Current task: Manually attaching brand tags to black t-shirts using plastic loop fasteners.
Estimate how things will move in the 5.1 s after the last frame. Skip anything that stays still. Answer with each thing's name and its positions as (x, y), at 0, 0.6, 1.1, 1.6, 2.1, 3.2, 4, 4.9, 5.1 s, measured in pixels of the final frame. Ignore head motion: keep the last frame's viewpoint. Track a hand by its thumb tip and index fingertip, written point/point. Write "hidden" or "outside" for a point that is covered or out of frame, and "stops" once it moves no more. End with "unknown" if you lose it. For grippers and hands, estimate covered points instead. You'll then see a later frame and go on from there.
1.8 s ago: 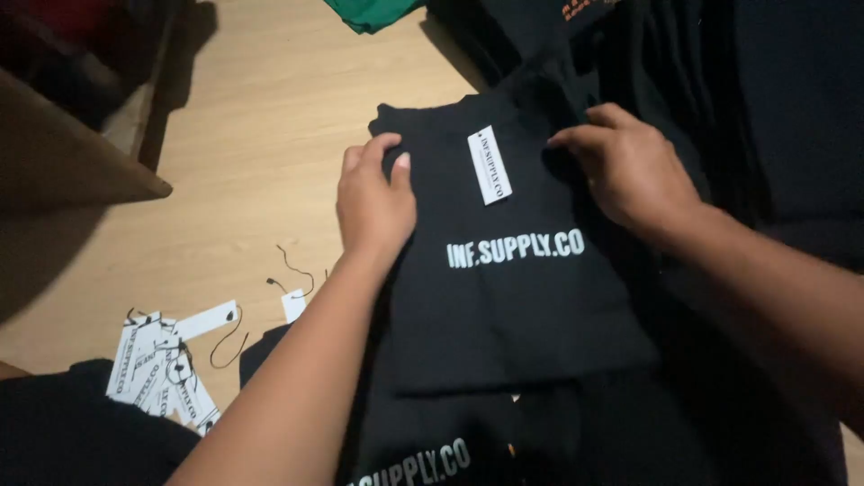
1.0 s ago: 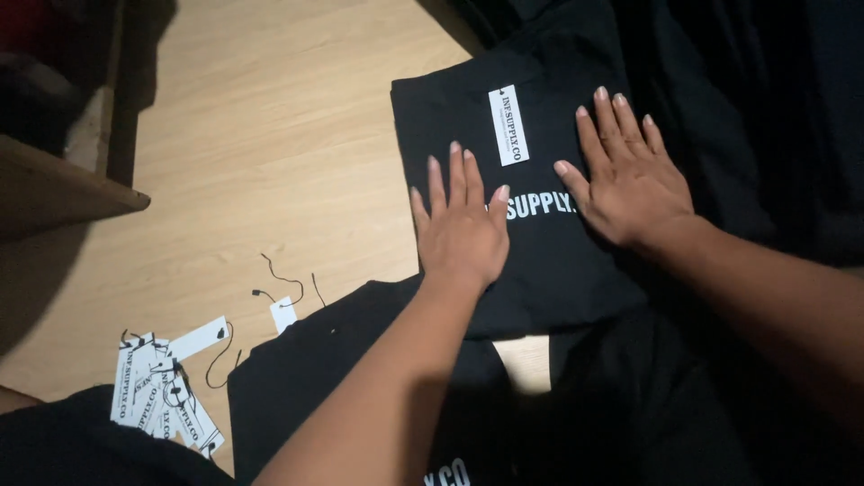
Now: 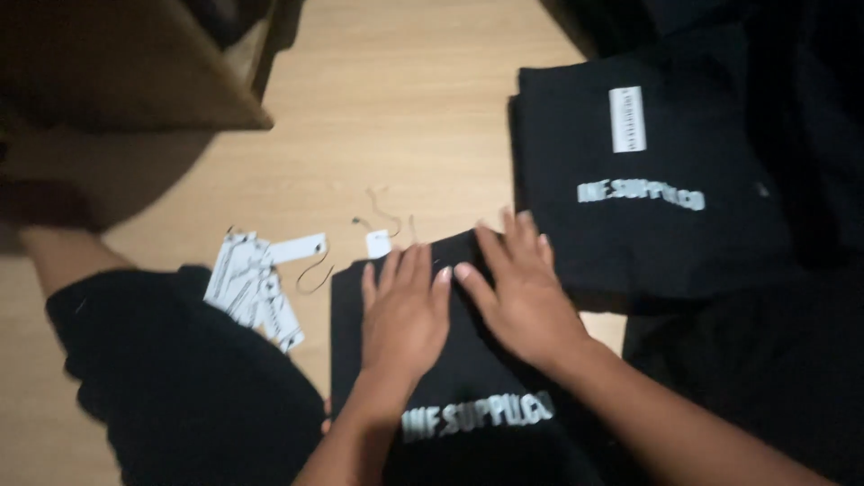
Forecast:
white brand tag with black loop: (378, 244) (356, 245) hidden hidden hidden (325, 269) (300, 287) (317, 272) (317, 262)
left hand: (446, 270)/(424, 249) (387, 253)/(380, 239) (381, 260)/(355, 239) (400, 281)/(402, 278) (407, 283)/(404, 283) (341, 287)/(334, 288) (413, 280)/(417, 272) (407, 259)/(403, 261) (408, 252)/(405, 259)
right hand: (461, 270)/(483, 229) (434, 294)/(439, 258) (432, 302)/(437, 265) (425, 305)/(433, 223) (414, 300)/(402, 280) (427, 275)/(429, 303) (426, 270)/(426, 291) (430, 269)/(426, 251) (430, 252)/(431, 245)

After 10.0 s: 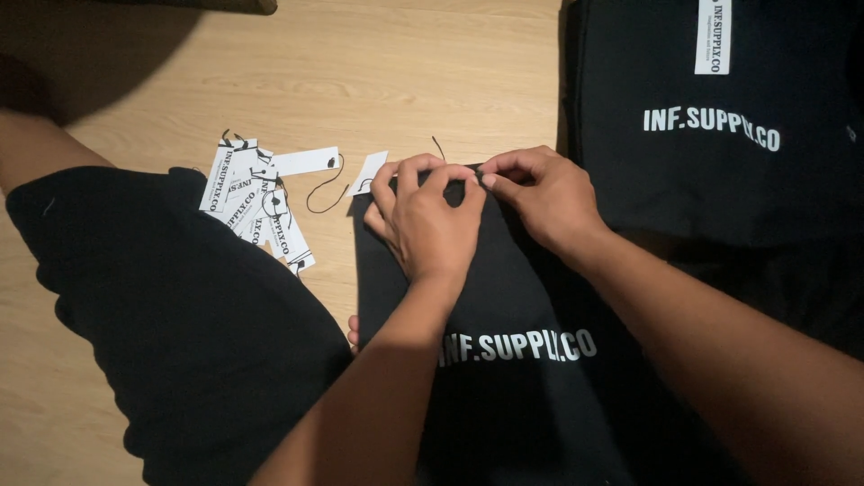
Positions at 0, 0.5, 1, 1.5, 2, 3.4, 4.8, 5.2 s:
white brand tag with black loop: (369, 173) (369, 172) (367, 173) (381, 165) (471, 136) (476, 224) stops
left hand: (470, 182)/(470, 185) (470, 186)/(468, 187) (471, 185)/(470, 187) (462, 186)/(464, 189) (465, 182)/(466, 183) (427, 193)/(444, 179) (493, 208)/(457, 182) (508, 225)/(482, 185)
right hand: (491, 182)/(488, 174) (488, 179)/(488, 171) (492, 171)/(490, 174) (540, 139)/(536, 133) (582, 198)/(575, 200) (564, 243)/(550, 250) (543, 264)/(541, 263) (538, 264)/(538, 263)

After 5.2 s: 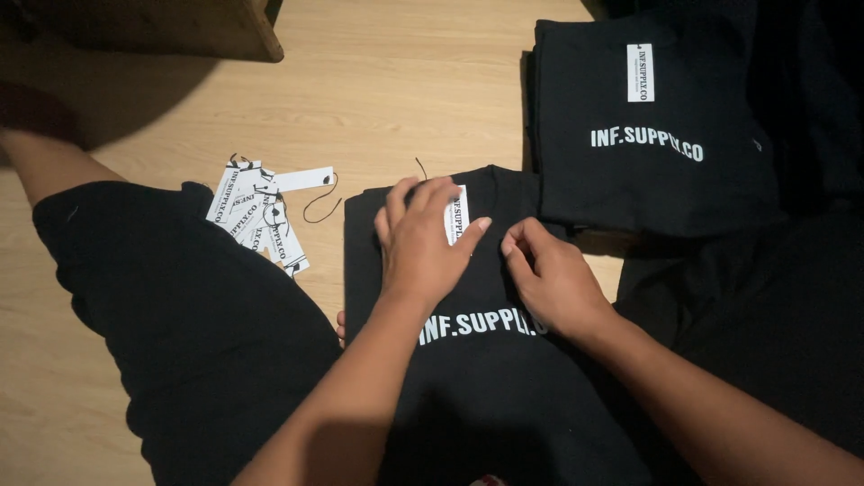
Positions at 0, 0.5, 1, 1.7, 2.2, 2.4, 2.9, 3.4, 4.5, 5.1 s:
white brand tag with black loop: (458, 219) (459, 221) (461, 222) (461, 219) (458, 207) (455, 197) (458, 189) (457, 189) (458, 186) (462, 184)
left hand: (480, 221)/(458, 190) (436, 197)/(437, 180) (462, 210)/(455, 205) (504, 248)/(459, 194) (459, 188)/(456, 191) (455, 188)/(454, 189) (446, 177)/(455, 187) stops
right hand: (506, 253)/(507, 255) (513, 252)/(510, 256) (512, 254)/(509, 258) (515, 249)/(511, 250) (505, 253)/(515, 247) (510, 249)/(514, 240) (500, 206)/(489, 193) (465, 226)/(480, 217) (458, 223)/(484, 186) (467, 211)/(475, 228)

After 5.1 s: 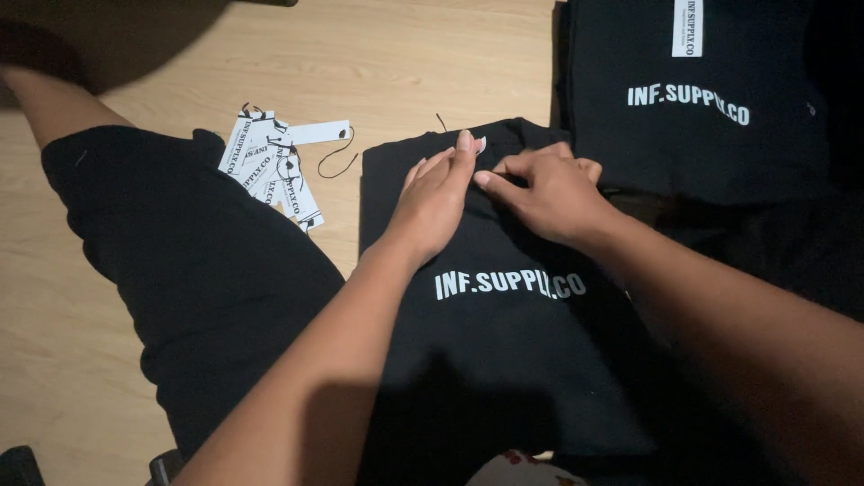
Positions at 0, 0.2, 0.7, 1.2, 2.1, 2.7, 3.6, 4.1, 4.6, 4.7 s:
white brand tag with black loop: (481, 146) (480, 149) (483, 151) (483, 155) (482, 179) stops
left hand: (459, 132)/(473, 146) (464, 135)/(477, 148) (468, 137)/(479, 149) (474, 144)/(475, 152) (484, 178)/(479, 156) (493, 186)/(490, 162) (474, 202)/(484, 165) (482, 204)/(487, 166) stops
right hand: (484, 177)/(491, 196) (476, 192)/(504, 183) (474, 197)/(494, 159) (479, 194)/(491, 173) (497, 202)/(492, 185) (515, 206)/(492, 183) (520, 212)/(493, 177) (519, 213)/(494, 185) stops

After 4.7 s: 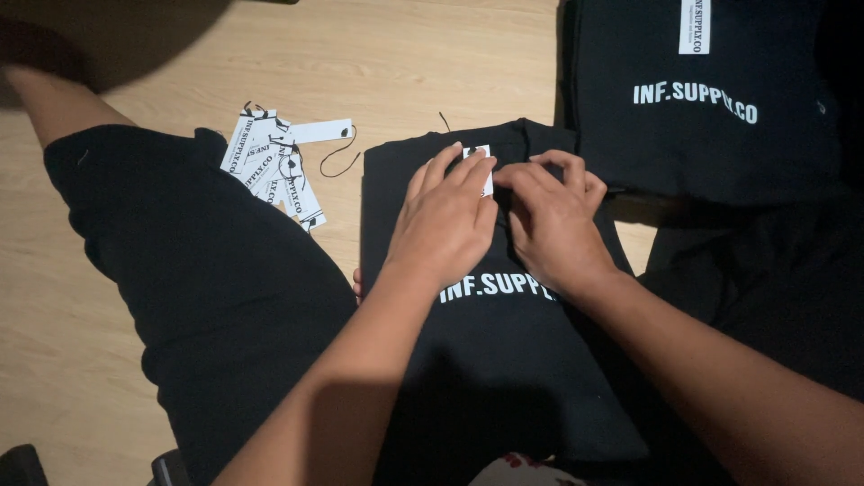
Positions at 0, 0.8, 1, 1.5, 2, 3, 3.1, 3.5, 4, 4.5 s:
left hand: (483, 197)/(489, 163) (474, 189)/(480, 158) (474, 190)/(478, 157) (478, 191)/(480, 159) (479, 188)/(479, 162) (469, 175)/(475, 163) (470, 176)/(476, 162) (491, 187)/(474, 170) (483, 196)/(476, 166) (472, 186)/(476, 161)
right hand: (520, 213)/(492, 188) (515, 216)/(485, 188) (515, 217)/(484, 188) (519, 220)/(490, 183) (522, 217)/(492, 186) (478, 195)/(493, 180) (477, 195)/(484, 189) (489, 207)/(489, 182) (530, 197)/(522, 157) (526, 198)/(522, 165)

